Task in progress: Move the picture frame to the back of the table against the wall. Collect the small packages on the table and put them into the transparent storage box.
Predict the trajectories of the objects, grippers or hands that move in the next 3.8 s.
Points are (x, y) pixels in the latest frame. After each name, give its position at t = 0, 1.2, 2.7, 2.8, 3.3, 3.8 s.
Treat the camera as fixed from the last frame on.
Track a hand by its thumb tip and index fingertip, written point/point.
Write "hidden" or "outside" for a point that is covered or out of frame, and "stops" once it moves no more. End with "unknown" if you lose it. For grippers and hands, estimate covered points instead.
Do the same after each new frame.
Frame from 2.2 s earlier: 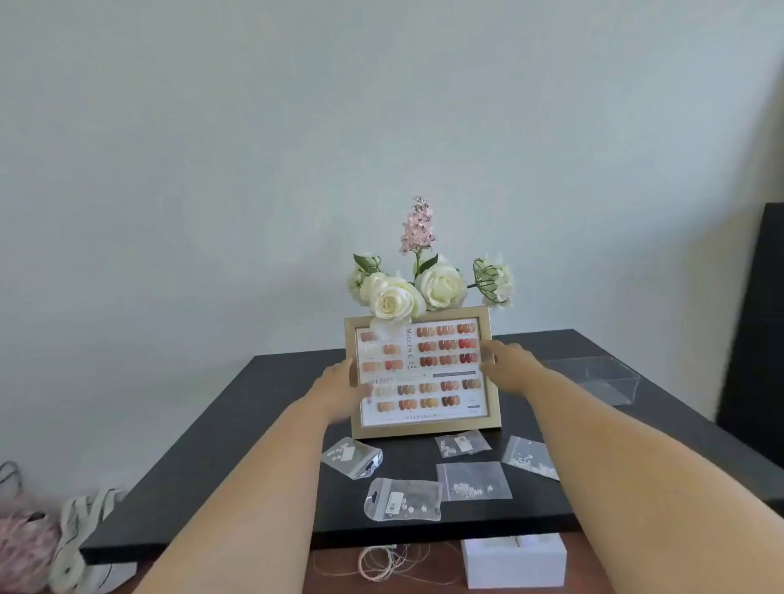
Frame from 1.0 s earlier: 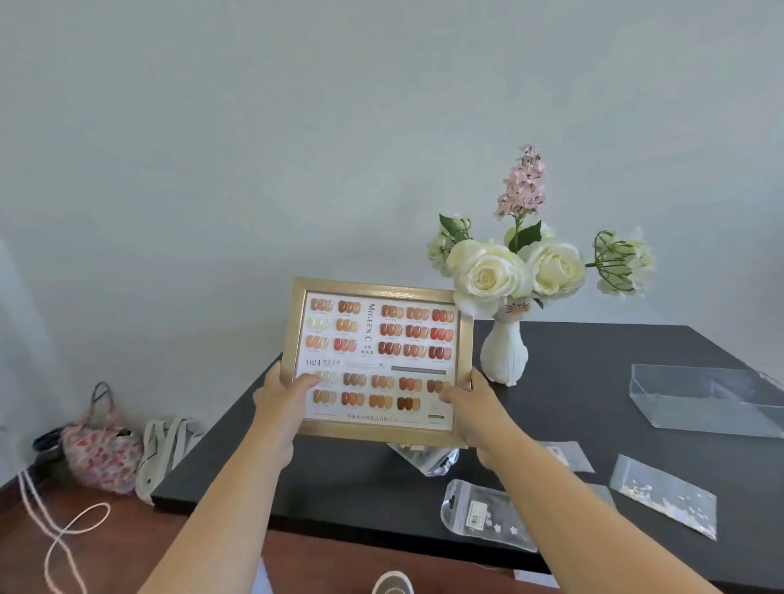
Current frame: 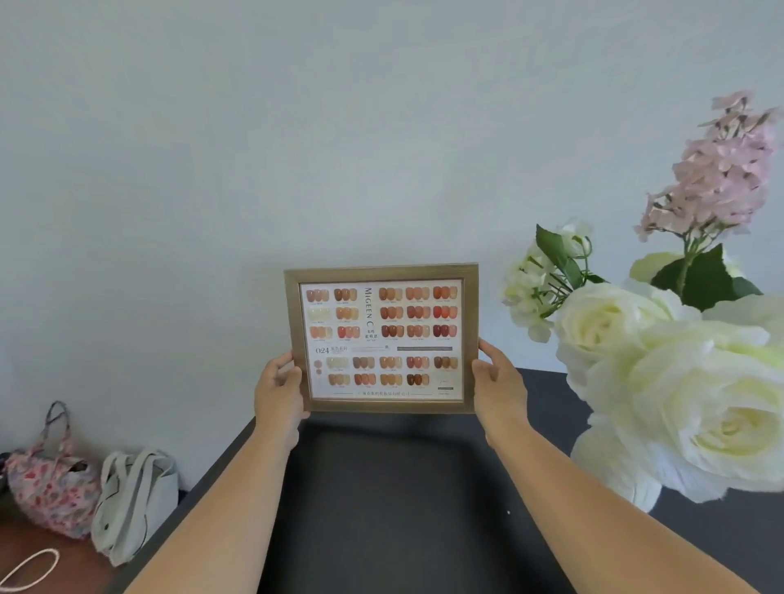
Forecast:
gold picture frame with nail color chart: (382, 339) (399, 333) stops
left hand: (299, 362)/(297, 354) (334, 371)/(307, 356) outside outside outside outside
right hand: (480, 359)/(476, 338) (479, 376)/(492, 363) outside outside outside outside

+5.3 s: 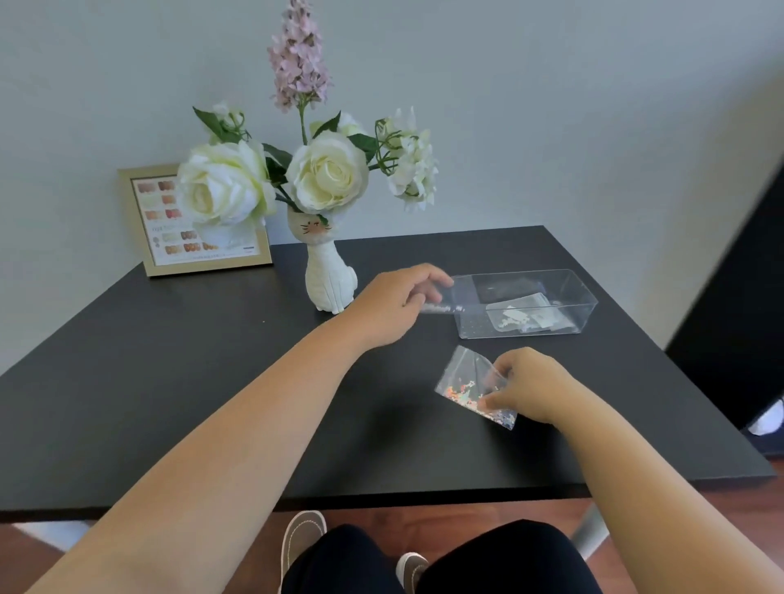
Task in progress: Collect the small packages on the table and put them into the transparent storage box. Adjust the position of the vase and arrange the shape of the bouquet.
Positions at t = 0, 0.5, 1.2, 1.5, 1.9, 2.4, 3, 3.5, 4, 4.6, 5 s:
rounded pouch of star charms with label: (232, 458) (232, 458) (232, 458) (232, 458) (266, 441) (426, 334) (519, 292) (516, 317) hidden hidden hidden
clear zip bag of pale sequins: (437, 307) (492, 281) (483, 299) (483, 299) (483, 299) (483, 299) hidden hidden hidden hidden hidden
zip bag of iridescent sequins: (475, 387) (550, 237) (523, 315) (523, 315) (523, 315) (523, 315) (523, 315) hidden hidden hidden hidden
left hand: (417, 294)/(448, 285) (473, 274)/(485, 261) (391, 365)/(399, 347) (290, 450)/(304, 399) (296, 449)/(285, 427) (423, 309)/(435, 315) (523, 273)/(520, 268) (491, 278)/(495, 270) (451, 290)/(455, 278) (301, 327)/(300, 320) (316, 285)/(306, 264)
right hand: (479, 406)/(490, 394) (572, 249)/(572, 247) (548, 292)/(534, 284) (532, 306)/(520, 306) (532, 308)/(522, 305) (558, 323)/(559, 295) (571, 326)/(581, 291) (569, 329)/(574, 295) (566, 330)/(562, 295) (385, 335)/(383, 310) (333, 297)/(349, 263)

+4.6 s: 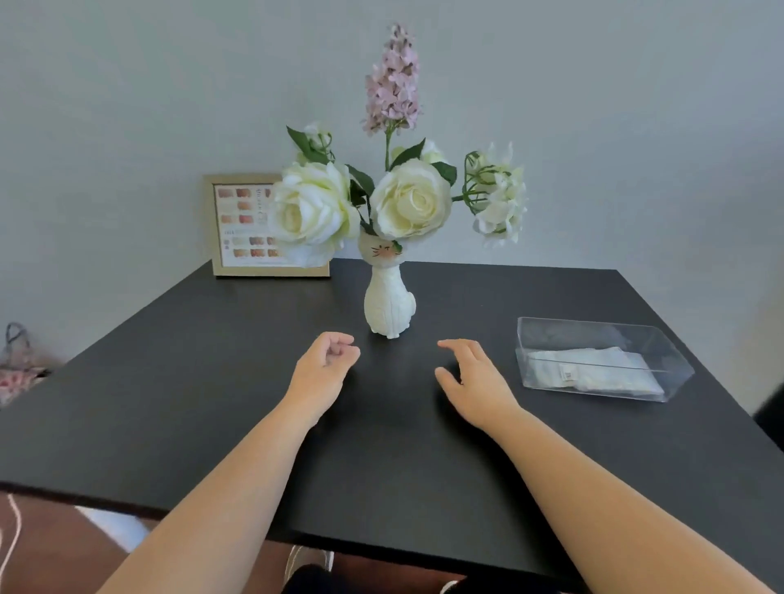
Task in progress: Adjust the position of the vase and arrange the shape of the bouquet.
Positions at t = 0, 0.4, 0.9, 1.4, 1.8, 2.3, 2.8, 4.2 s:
white cat-shaped vase: (388, 295) (385, 295) (384, 298) (387, 297) (387, 297) (391, 288) (395, 267) (388, 255)
bouquet of white roses and pink flowers: (392, 186) (378, 192) (381, 196) (381, 193) (380, 195) (391, 189) (393, 176) (388, 163)
left hand: (356, 349)/(356, 341) (375, 307)/(366, 284) (371, 308)/(368, 284) (374, 323)/(367, 288) (371, 328)/(363, 294) (383, 302)/(375, 272) (387, 276)/(379, 250) (381, 157)/(373, 146)
right hand: (441, 370)/(440, 342) (389, 321)/(408, 287) (396, 328)/(405, 293) (395, 326)/(404, 294) (396, 324)/(406, 294) (398, 311)/(407, 283) (401, 284)/(409, 261) (418, 162)/(427, 172)

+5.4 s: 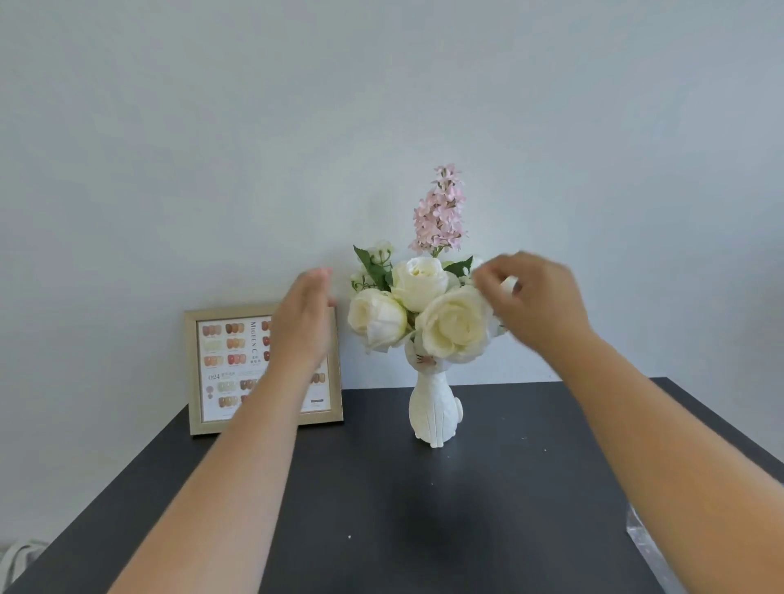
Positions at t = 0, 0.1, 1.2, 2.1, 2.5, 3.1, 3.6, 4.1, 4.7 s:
white cat-shaped vase: (434, 404) (434, 404) (434, 404) (434, 404) (434, 404) (434, 404) (434, 404) (431, 402) (427, 387)
left hand: (322, 272)/(333, 269) (314, 264)/(322, 265) (391, 286)/(382, 295) (393, 297)/(389, 295) (361, 258)/(361, 258) (362, 265)/(380, 270) (357, 273)/(363, 253) (397, 390)/(416, 386) (410, 377)/(410, 369)
right hand: (480, 271)/(473, 279) (512, 238)/(500, 243) (450, 272)/(458, 248) (436, 263)/(446, 265) (471, 230)/(474, 230) (476, 266)/(472, 272) (510, 259)/(495, 249) (447, 400)/(444, 384) (437, 390)/(441, 368)

